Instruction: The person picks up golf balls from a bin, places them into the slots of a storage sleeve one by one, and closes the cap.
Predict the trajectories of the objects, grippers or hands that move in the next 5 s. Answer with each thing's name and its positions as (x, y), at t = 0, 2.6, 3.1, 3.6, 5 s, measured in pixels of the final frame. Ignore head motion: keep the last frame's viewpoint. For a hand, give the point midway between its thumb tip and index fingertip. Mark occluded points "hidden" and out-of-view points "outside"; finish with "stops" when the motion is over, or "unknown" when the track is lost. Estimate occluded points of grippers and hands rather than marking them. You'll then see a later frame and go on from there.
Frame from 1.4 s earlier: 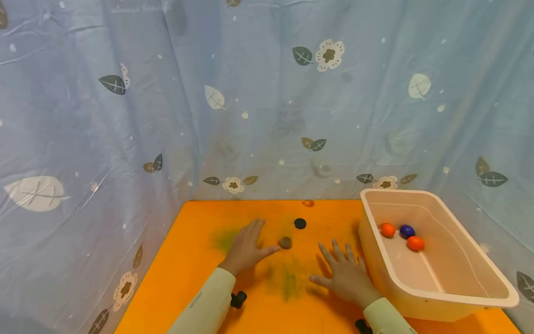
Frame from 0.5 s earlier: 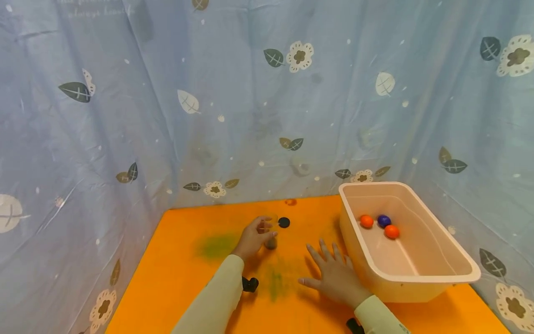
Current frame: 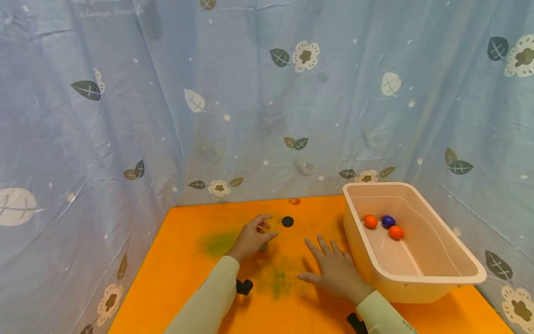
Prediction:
clear plastic tube sleeve: (264, 238) (254, 264) (257, 263) (261, 261) (263, 262)
orange golf ball: (370, 222) (364, 212) (358, 180) (300, 213) hidden
left hand: (278, 226) (269, 262) (272, 262) (275, 259) (276, 260)
right hand: (303, 258) (366, 208) (355, 183) (299, 216) (304, 210)

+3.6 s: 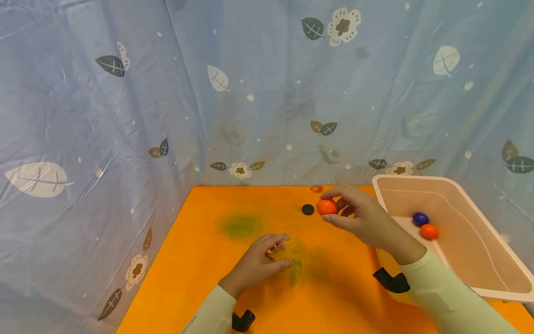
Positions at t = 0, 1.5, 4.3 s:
orange golf ball: (326, 208) hidden (269, 255)
orange golf ball: (429, 232) (429, 232) (417, 210)
right hand: (325, 210) (329, 203) (424, 211)

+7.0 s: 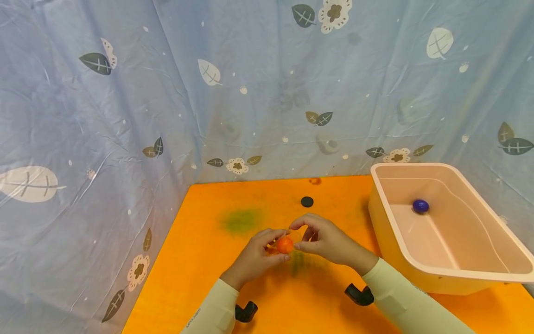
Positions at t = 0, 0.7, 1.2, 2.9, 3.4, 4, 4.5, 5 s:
orange golf ball: (285, 245) (278, 248) (276, 249) (267, 249) (268, 249) (270, 251) stops
blue golf ball: (421, 206) (421, 206) (421, 206) hidden hidden (403, 188) (406, 174) (389, 169)
left hand: (292, 246) (292, 246) (290, 247) (280, 247) (281, 247) (282, 249) (283, 251) (286, 252)
right hand: (294, 240) (320, 209) (358, 165) unknown

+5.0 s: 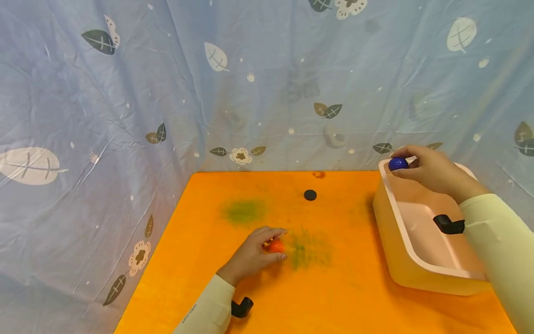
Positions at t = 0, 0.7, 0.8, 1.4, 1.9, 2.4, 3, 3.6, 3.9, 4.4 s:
clear plastic tube sleeve: (278, 245) (280, 242) (280, 242) (280, 243) (279, 243) (280, 243) (278, 244) (263, 248) (255, 247) (254, 242)
orange golf ball: (276, 247) (278, 244) (279, 244) (279, 244) (277, 244) (276, 244) (273, 246) (258, 250) (250, 250) (250, 245)
blue golf ball: (398, 165) (345, 184) (337, 190) (303, 223) (295, 233) (288, 240) (285, 241) (271, 245) (262, 244) (262, 238)
left hand: (290, 245) (292, 242) (293, 242) (292, 243) (291, 242) (292, 243) (289, 245) (274, 249) (267, 247) (265, 242)
right hand: (394, 165) (342, 187) (334, 192) (299, 226) (292, 236) (293, 237) (296, 219) (304, 192) stops

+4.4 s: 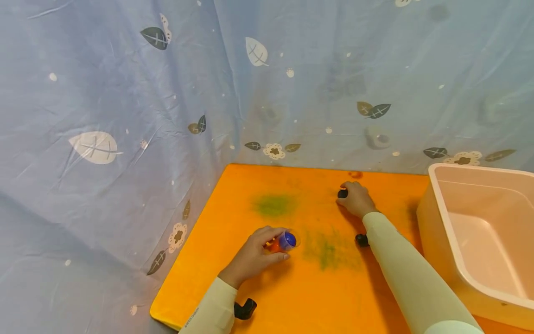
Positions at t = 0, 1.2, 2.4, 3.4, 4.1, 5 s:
clear plastic tube sleeve: (280, 243) (287, 253) (316, 229) (317, 233) (318, 235) (332, 232)
orange golf ball: (275, 245) (282, 254) (309, 231) (311, 236) (311, 238) (332, 236)
blue golf ball: (288, 240) (295, 250) (322, 227) (320, 232) (321, 233) (333, 228)
round black cap: (343, 194) (339, 187) (334, 220) (332, 236) (331, 236) (336, 220)
left hand: (291, 245) (299, 254) (327, 233) (330, 239) (331, 241) (341, 231)
right hand: (341, 193) (338, 182) (333, 221) (328, 231) (330, 232) (344, 219)

